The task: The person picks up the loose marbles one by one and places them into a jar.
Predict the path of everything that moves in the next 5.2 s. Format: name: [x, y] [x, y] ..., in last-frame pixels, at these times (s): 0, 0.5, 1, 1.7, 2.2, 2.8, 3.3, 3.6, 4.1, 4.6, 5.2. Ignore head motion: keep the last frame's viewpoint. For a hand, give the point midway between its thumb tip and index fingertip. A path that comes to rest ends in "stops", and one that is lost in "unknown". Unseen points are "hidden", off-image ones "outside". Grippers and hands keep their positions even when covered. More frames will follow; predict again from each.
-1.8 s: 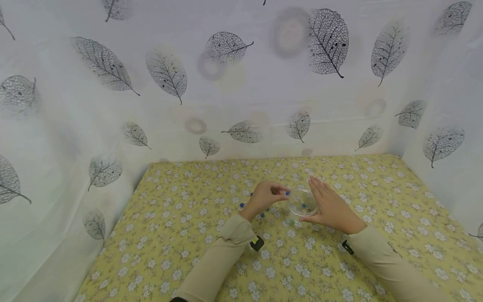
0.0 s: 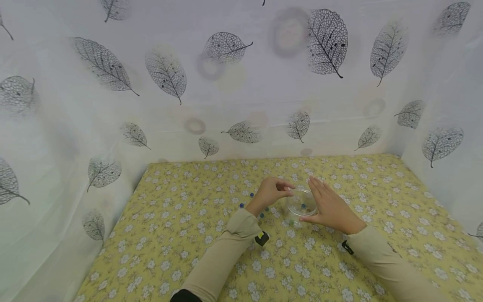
left hand: [294, 192] [291, 191] [284, 191] [266, 191] [255, 194] [248, 197] [244, 200] [244, 202] stops

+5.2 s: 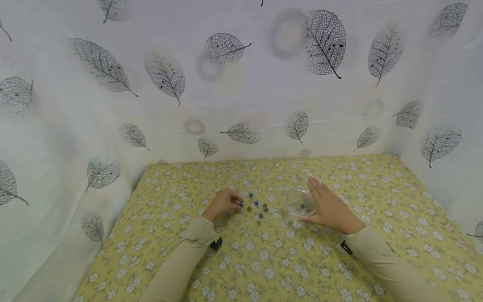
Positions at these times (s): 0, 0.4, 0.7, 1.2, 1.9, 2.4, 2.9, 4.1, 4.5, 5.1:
blue glass marble: [241, 206] [241, 206] [241, 206] [241, 205] [241, 205] [242, 203] [244, 199] [253, 194] [258, 195] [267, 194]
left hand: [243, 206] [243, 208] [243, 207] [242, 207] [242, 208] [242, 205] [245, 201] [254, 196] [260, 197] [269, 196]

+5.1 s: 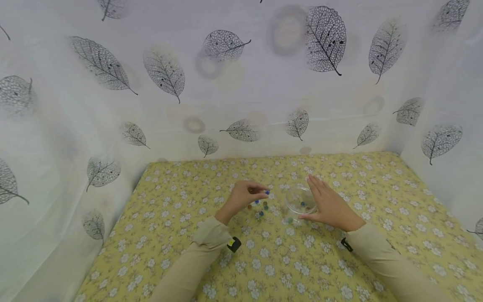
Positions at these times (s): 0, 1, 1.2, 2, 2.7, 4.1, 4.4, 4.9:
blue glass marble: [267, 192] [281, 192] [283, 193] [289, 195] [292, 220] stops
left hand: [269, 194] [284, 194] [286, 195] [293, 197] [293, 197] [288, 195] [281, 195] [267, 195]

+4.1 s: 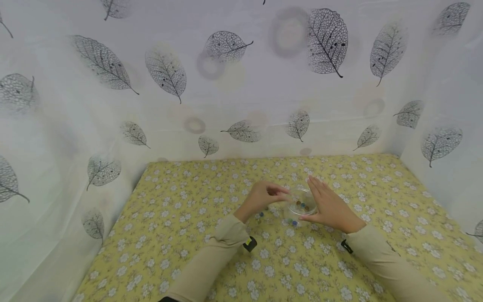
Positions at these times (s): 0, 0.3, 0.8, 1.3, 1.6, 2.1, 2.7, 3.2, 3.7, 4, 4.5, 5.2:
left hand: [288, 196] [282, 196] [268, 196] [257, 197] [253, 200] [251, 203] [251, 206] [251, 207] [251, 209] stops

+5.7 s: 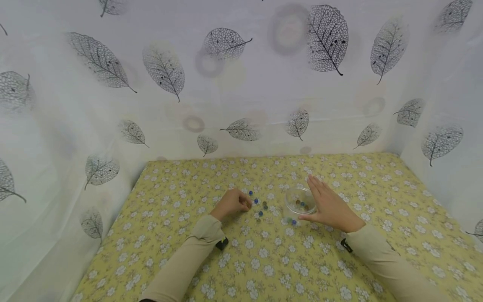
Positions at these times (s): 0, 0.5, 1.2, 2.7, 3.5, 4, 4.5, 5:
amber glass marble: [249, 206] [248, 203] [250, 197] [261, 192] [272, 192] [278, 191] [283, 193] [286, 194]
left hand: [250, 209] [250, 206] [251, 201] [262, 195] [274, 195] [279, 193] [285, 194] [288, 195]

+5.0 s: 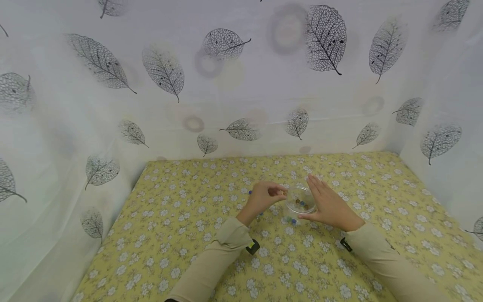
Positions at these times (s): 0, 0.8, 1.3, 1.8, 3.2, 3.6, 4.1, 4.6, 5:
left hand: [287, 195] [290, 196] [290, 197] [290, 197] [281, 196] [273, 193] [263, 191] [258, 190] [257, 192]

